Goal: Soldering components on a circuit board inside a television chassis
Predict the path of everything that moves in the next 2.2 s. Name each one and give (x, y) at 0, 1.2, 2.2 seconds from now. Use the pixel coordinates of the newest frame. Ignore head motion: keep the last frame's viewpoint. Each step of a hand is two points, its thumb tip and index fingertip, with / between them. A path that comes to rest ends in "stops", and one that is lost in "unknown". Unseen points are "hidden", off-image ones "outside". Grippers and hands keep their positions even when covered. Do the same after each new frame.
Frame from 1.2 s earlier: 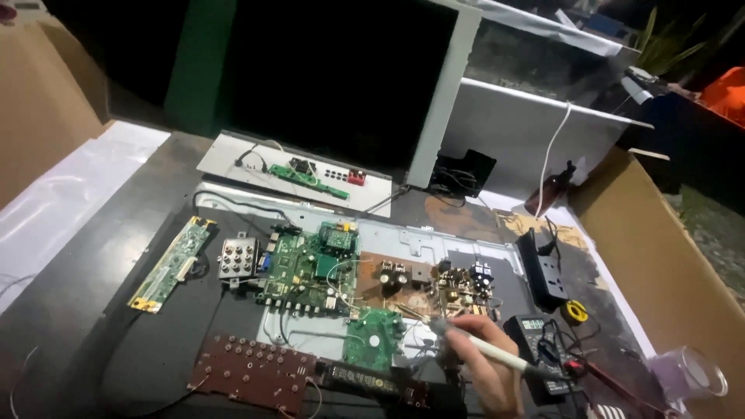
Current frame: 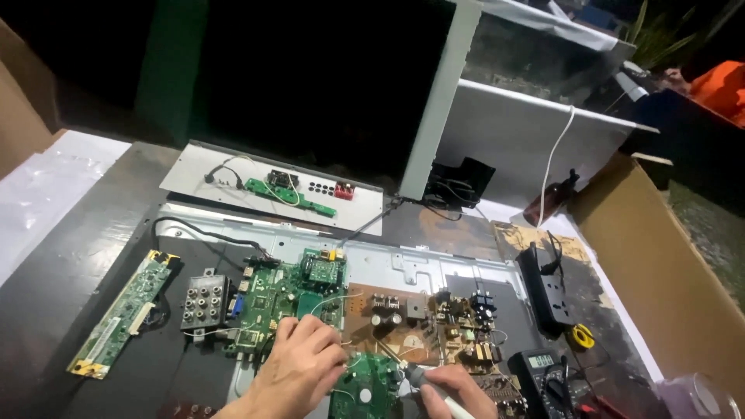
white soldering iron: (433, 391) (418, 384) (450, 395)
right hand: (423, 386)/(421, 374) (417, 388)/(410, 384) (434, 386)/(431, 375)

